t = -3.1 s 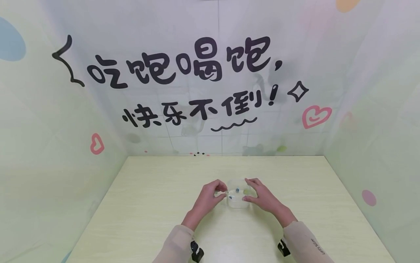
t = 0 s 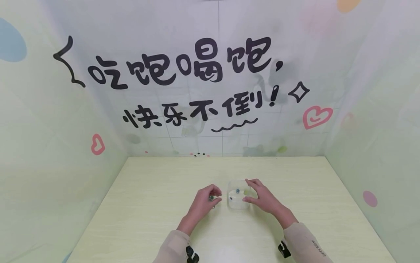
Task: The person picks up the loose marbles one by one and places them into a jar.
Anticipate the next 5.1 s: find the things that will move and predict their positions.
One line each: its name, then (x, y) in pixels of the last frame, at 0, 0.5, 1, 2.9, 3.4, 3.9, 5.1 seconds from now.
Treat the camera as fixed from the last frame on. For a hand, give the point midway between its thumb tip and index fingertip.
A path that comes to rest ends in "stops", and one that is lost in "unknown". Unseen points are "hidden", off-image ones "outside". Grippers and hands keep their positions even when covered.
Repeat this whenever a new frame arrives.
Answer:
left hand: (215, 196) (212, 196) (207, 198) (201, 199) stops

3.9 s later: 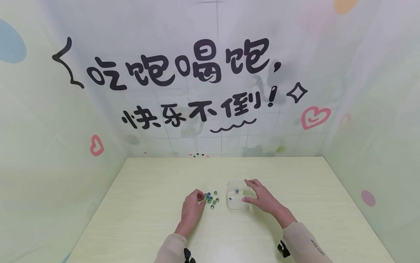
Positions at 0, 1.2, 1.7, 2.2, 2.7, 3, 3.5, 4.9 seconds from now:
pale yellowish glass marble: (204, 201) (203, 200) (204, 200) (205, 200) (206, 200) (207, 200) (208, 199) (211, 196)
left hand: (200, 199) (199, 199) (199, 199) (199, 199) (200, 199) (202, 198) (202, 197) (207, 194)

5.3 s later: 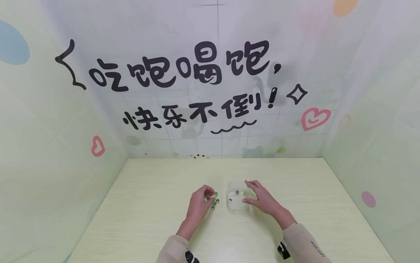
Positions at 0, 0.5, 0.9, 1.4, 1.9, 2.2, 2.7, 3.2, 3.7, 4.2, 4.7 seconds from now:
pale yellowish glass marble: (214, 196) (217, 196) (219, 195) (221, 194) (224, 195) (226, 194) (229, 194) (231, 195) hidden hidden hidden
left hand: (209, 195) (212, 194) (213, 194) (216, 193) (218, 193) (220, 193) (223, 193) (225, 193) (225, 193) (222, 194) (218, 195)

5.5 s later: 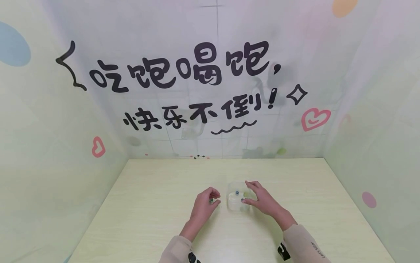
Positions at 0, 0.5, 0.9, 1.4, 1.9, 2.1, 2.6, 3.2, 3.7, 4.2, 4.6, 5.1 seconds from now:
left hand: (214, 197) (212, 200) (209, 203) (208, 205) (208, 206) (208, 207) (208, 209) (208, 209) (207, 209) (207, 209) stops

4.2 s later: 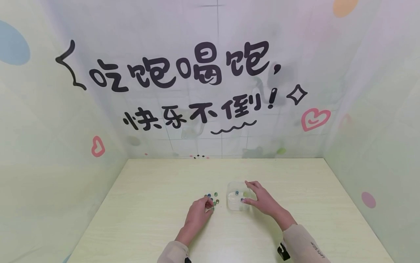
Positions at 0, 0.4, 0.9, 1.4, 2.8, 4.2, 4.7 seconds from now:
green glass marble: (213, 208) (213, 208) (214, 205) (215, 204) (218, 200) (223, 196) (226, 196)
left hand: (207, 208) (208, 207) (209, 206) (210, 203) (213, 199) (218, 195) (221, 195)

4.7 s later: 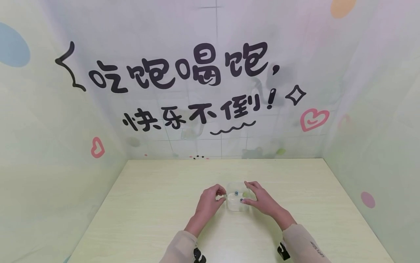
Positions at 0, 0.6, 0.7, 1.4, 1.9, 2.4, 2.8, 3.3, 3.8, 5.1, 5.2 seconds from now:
left hand: (220, 195) (224, 194) (225, 194) (222, 192) (217, 191) (214, 191) (210, 191) (205, 190) (204, 191) (199, 196) (199, 196)

